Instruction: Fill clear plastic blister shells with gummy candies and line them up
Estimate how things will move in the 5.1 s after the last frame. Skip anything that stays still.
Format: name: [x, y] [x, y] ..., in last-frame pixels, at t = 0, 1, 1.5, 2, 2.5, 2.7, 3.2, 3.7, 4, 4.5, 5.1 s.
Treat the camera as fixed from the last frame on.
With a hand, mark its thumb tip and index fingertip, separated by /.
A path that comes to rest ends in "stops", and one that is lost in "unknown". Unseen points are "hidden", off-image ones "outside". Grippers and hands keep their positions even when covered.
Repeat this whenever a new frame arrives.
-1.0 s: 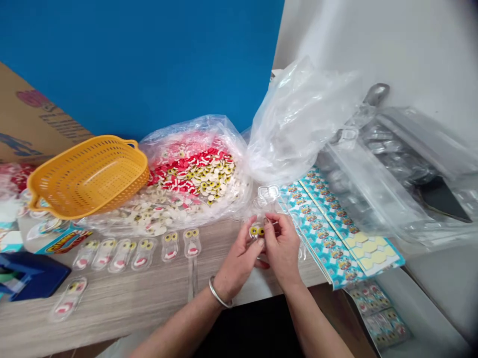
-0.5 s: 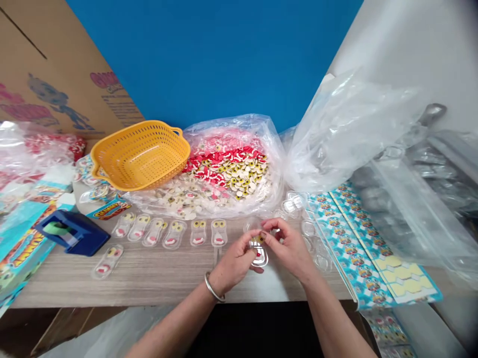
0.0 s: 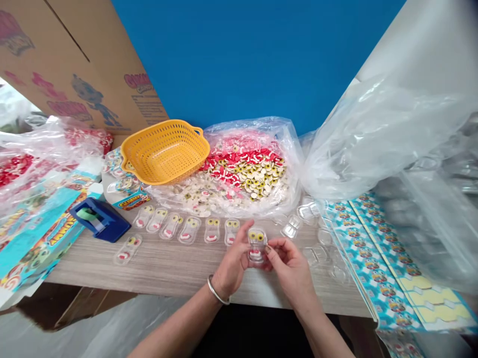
clear plastic blister shell with gummy face: [257, 247] [200, 256] [149, 252] stops
clear plastic blister shell: hidden hidden hidden [312, 249] [294, 226] [282, 225] [245, 199] [252, 196] [257, 199] [257, 194] [256, 189]
yellow gummy eyes: hidden hidden hidden hidden hidden hidden [263, 180] [252, 188] [256, 192] [256, 190] [256, 185]
left hand: [254, 244]/[254, 221] [200, 250]/[197, 240] [148, 250]/[149, 243] [232, 240]/[232, 233] [287, 239]/[294, 224] [289, 239]/[285, 215] [249, 195]/[247, 190] [247, 181]/[258, 182] [261, 189]/[262, 184] [259, 187]/[259, 183] [260, 182]/[257, 181]
right hand: [264, 246]/[267, 248] [216, 258]/[214, 244] [214, 277]/[208, 271] [313, 255]/[306, 248] [295, 226]/[295, 216] [282, 228]/[278, 218] [265, 180]/[265, 180] [260, 193]/[253, 189] [266, 195]/[260, 189] [266, 185]/[260, 187] [276, 159]/[269, 158]

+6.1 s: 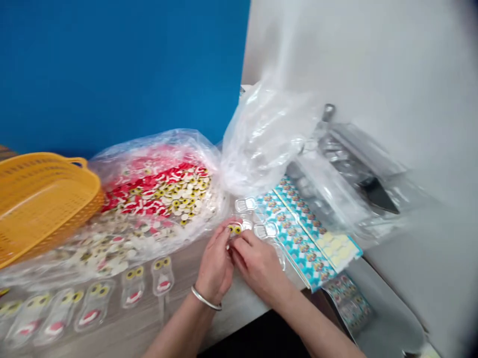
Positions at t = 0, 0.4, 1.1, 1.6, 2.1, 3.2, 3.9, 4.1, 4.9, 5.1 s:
clear plastic blister shell: [234, 239] [255, 242] [255, 239] [251, 240] [187, 286] outside stops
clear plastic blister shell: hidden hidden hidden hidden hidden [247, 266] [232, 234] [210, 239] [159, 234] [157, 232]
yellow gummy eyes: [235, 229] [253, 232] [254, 231] [250, 233] [191, 271] outside stops
red and white gummy mouth: [231, 249] [251, 250] [253, 248] [253, 248] [190, 299] hidden outside stops
clear plastic blister lid: hidden hidden [291, 222] [253, 241] [187, 286] outside stops
left hand: [234, 228]/[237, 220] [254, 230]/[255, 224] [253, 230]/[254, 223] [245, 228]/[249, 221] [191, 277]/[194, 260] outside [231, 241]/[225, 231] [220, 242]/[215, 231] [170, 233]/[168, 219] [166, 227]/[172, 221]
right hand: [233, 248]/[229, 249] [297, 222]/[301, 218] [291, 222]/[298, 216] [251, 247]/[254, 235] [193, 285]/[198, 278] [157, 316]/[159, 306] [238, 241]/[239, 234] [222, 248]/[221, 242] [198, 205]/[199, 203] [196, 204]/[194, 206]

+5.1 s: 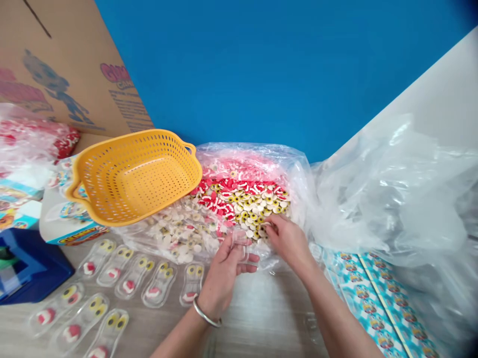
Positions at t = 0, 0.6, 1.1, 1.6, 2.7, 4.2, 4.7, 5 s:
clear plastic blister shell: [239, 247] [257, 254] [257, 264] [262, 263] [286, 271] [393, 320] [389, 335] [381, 329]
yellow gummy eyes: [264, 224] [260, 235] [255, 248] [259, 250] [280, 254] [356, 289] [365, 309] [359, 303]
red and white gummy mouth: hidden hidden hidden hidden [278, 276] [353, 317] [359, 334] [355, 330]
left hand: [245, 244]/[245, 235] [255, 250]/[264, 242] [261, 249]/[263, 241] [262, 250]/[257, 240] [282, 258]/[276, 240] [368, 295]/[350, 273] [372, 312]/[360, 294] [365, 305]/[356, 290]
right hand: [268, 225]/[264, 225] [261, 257]/[251, 245] [267, 259]/[260, 256] [275, 257]/[268, 241] [285, 283]/[277, 283] [346, 199]/[346, 194] [389, 296]/[386, 281] [429, 317]/[411, 299]

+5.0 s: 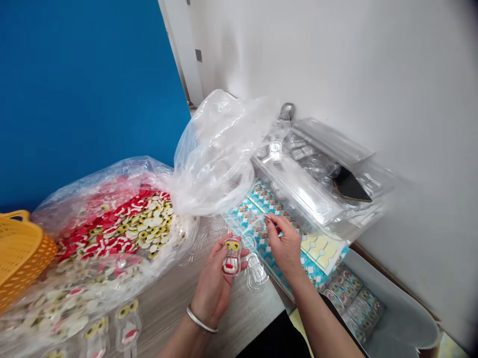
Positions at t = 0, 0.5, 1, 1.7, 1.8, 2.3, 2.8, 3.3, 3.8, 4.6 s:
clear plastic blister shell: [232, 256] [222, 262] [227, 281] [229, 279] [229, 279] [230, 279] [232, 277] [229, 265] [228, 261] [166, 317]
yellow gummy eyes: [233, 245] [219, 251] [231, 270] [228, 267] [227, 267] [228, 268] [235, 272] [232, 255] [228, 250] [169, 299]
red and white gummy mouth: [231, 267] [227, 278] [223, 290] hidden hidden hidden hidden [226, 277] [232, 270] hidden
clear plastic blister lid: [261, 223] [242, 247] [237, 263] [238, 258] [238, 259] [238, 258] [250, 240] [240, 249] [228, 261] [166, 317]
left hand: [231, 244]/[232, 236] [231, 246]/[225, 239] [236, 258]/[236, 260] [242, 265]/[241, 266] [243, 265]/[240, 266] [244, 267]/[242, 270] [239, 259]/[240, 263] [230, 250]/[232, 243] [216, 242]/[229, 236] [174, 311]/[172, 290]
right hand: [269, 221]/[263, 216] [254, 256]/[250, 250] [245, 270]/[241, 261] [244, 271]/[242, 264] [244, 270]/[242, 263] [242, 267]/[244, 265] [252, 242]/[257, 240] [265, 237]/[266, 239] [241, 257]/[240, 264] [173, 327]/[182, 322]

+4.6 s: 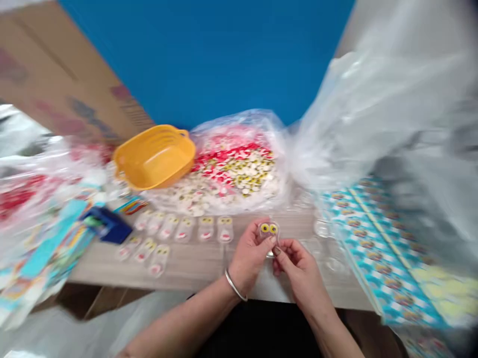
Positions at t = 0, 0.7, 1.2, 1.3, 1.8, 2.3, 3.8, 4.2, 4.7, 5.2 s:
clear plastic blister shell: [267, 239] [175, 260] stops
clear plastic blister shell: hidden [285, 260] [285, 260] [309, 250] [268, 222] [223, 187] [218, 187] [219, 185] [220, 185] [215, 180]
yellow gummy eyes: [268, 229] [177, 254] stops
yellow gummy eyes: hidden hidden hidden hidden hidden hidden hidden [242, 183] [233, 190] [229, 188]
clear plastic blister lid: [267, 239] [175, 260] stops
left hand: [278, 238]/[270, 224] [177, 263]/[175, 248] [192, 251]/[190, 237] [220, 250]/[220, 238] [263, 217]/[272, 212] [221, 186]/[234, 187] [229, 186]/[232, 184] [232, 184]/[233, 184] [230, 186]/[233, 184] [224, 182]/[225, 183]
right hand: [272, 248]/[271, 249] [213, 287]/[212, 284] [285, 269]/[281, 262] [311, 261]/[303, 251] [268, 236]/[262, 236] [248, 180]/[247, 180] [236, 193]/[233, 194] [243, 186]/[244, 186] [239, 195]/[237, 197] [248, 160]/[245, 157]

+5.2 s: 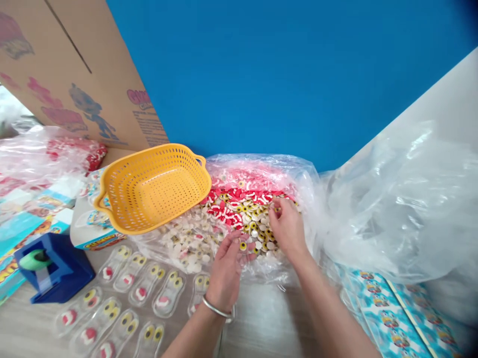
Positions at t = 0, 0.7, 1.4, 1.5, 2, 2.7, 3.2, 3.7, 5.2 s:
clear plastic blister shell: [243, 253] [260, 270] outside outside outside outside outside hidden outside
yellow gummy eyes: [246, 246] [261, 258] outside outside [398, 352] [395, 351] outside hidden outside
red and white gummy mouth: [275, 206] [266, 252] outside outside [360, 357] [358, 357] hidden hidden hidden
clear plastic blister lid: hidden hidden hidden hidden hidden [406, 291] outside outside hidden
left hand: [242, 237]/[241, 233] [257, 245]/[262, 240] [385, 349]/[365, 327] outside/[372, 335] [375, 328]/[360, 312] [378, 333]/[357, 303] outside outside [371, 220]/[371, 218]
right hand: [272, 209]/[268, 203] [275, 260]/[268, 256] outside/[365, 355] [369, 357]/[368, 357] [429, 315]/[423, 301] [409, 297]/[409, 296] outside outside [355, 216]/[360, 209]

